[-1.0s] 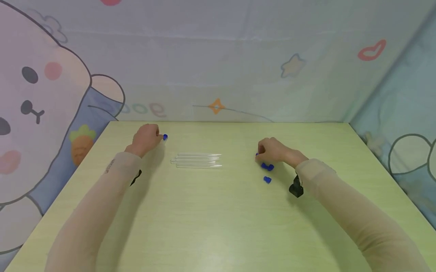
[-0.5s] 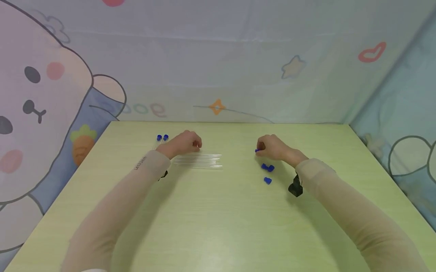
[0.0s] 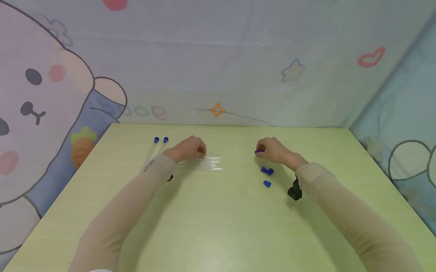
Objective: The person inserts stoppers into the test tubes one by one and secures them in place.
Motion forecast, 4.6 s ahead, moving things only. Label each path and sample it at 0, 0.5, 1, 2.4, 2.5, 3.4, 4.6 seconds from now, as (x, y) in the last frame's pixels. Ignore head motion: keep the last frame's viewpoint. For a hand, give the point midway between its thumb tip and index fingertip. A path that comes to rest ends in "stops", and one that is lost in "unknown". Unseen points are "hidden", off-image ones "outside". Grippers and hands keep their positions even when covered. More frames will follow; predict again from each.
clear glass test tube: (200, 158) (200, 156) (200, 142) (210, 135) (210, 135) (212, 137) (214, 136)
blue stopper: (257, 152) (257, 151) (257, 140) (236, 133) stops
left hand: (204, 155) (204, 155) (206, 144) (216, 138) (217, 138) (221, 139) (225, 139)
right hand: (252, 153) (252, 153) (251, 142) (234, 135) stops

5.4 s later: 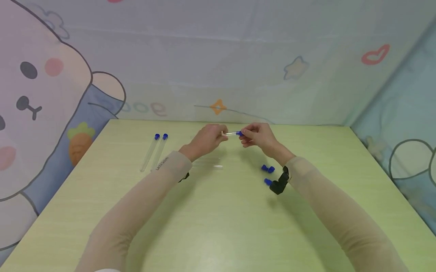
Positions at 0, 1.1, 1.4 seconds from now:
clear glass test tube: (217, 135) (210, 134) (189, 129)
blue stopper: (240, 134) (234, 130) (206, 117)
left hand: (226, 137) (221, 136) (198, 127)

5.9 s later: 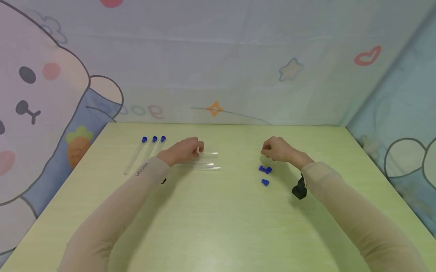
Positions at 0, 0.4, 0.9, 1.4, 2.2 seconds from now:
clear glass test tube: (195, 154) (189, 131) (188, 131) (191, 131) (199, 129)
blue stopper: (262, 168) (262, 168) hidden hidden (238, 125)
left hand: (200, 153) (199, 132) (197, 132) (200, 132) (206, 132)
right hand: (259, 153) (255, 160) (254, 162) (247, 140) (236, 127)

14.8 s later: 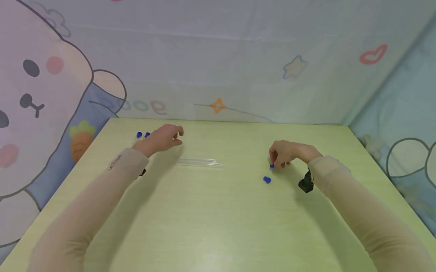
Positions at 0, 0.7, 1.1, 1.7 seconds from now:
clear glass test tube: (193, 159) (194, 160) (195, 157) (198, 130)
blue stopper: (272, 165) (264, 148) (263, 139) (257, 122)
left hand: (183, 141) (198, 158) (199, 155) (205, 133)
right hand: (269, 164) (262, 148) (260, 140) (254, 122)

